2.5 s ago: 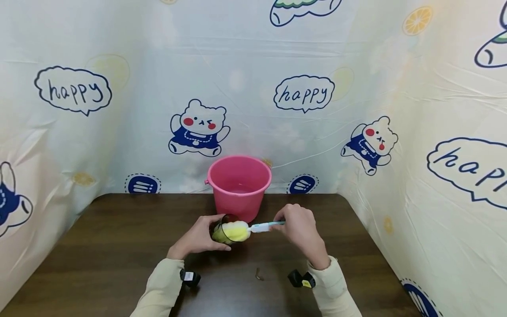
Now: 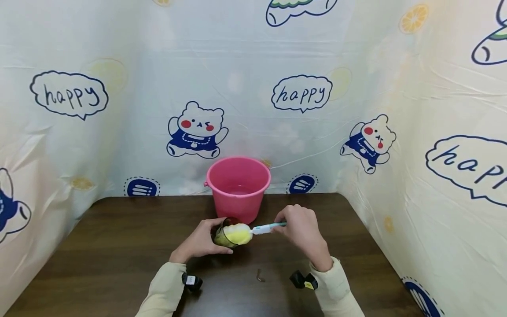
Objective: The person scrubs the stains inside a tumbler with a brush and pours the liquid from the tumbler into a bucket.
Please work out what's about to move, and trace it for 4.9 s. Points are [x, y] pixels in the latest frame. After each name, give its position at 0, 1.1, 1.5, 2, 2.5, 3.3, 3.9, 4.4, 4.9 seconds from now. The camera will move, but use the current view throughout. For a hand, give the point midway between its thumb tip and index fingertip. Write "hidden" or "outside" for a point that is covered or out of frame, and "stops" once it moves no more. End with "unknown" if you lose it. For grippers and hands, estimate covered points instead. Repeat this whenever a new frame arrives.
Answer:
yellow sponge brush with blue handle: [252, 232] [252, 225] [252, 226] [251, 226] [251, 227] [251, 225] [250, 221] [252, 220] [254, 221]
right hand: [266, 229] [266, 226] [265, 226] [266, 225] [266, 228] [264, 223] [262, 218] [266, 217] [268, 220]

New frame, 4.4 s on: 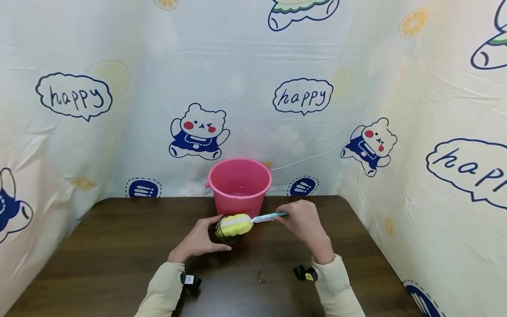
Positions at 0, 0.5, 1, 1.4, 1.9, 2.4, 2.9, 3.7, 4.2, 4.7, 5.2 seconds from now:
yellow sponge brush with blue handle: [253, 221] [255, 223] [252, 225] [250, 226] [250, 227] [251, 231] [250, 232] [250, 230] [250, 233] [252, 229] [252, 226]
right hand: [267, 219] [270, 221] [266, 225] [263, 226] [263, 227] [264, 230] [265, 230] [264, 229] [264, 230] [266, 228] [267, 226]

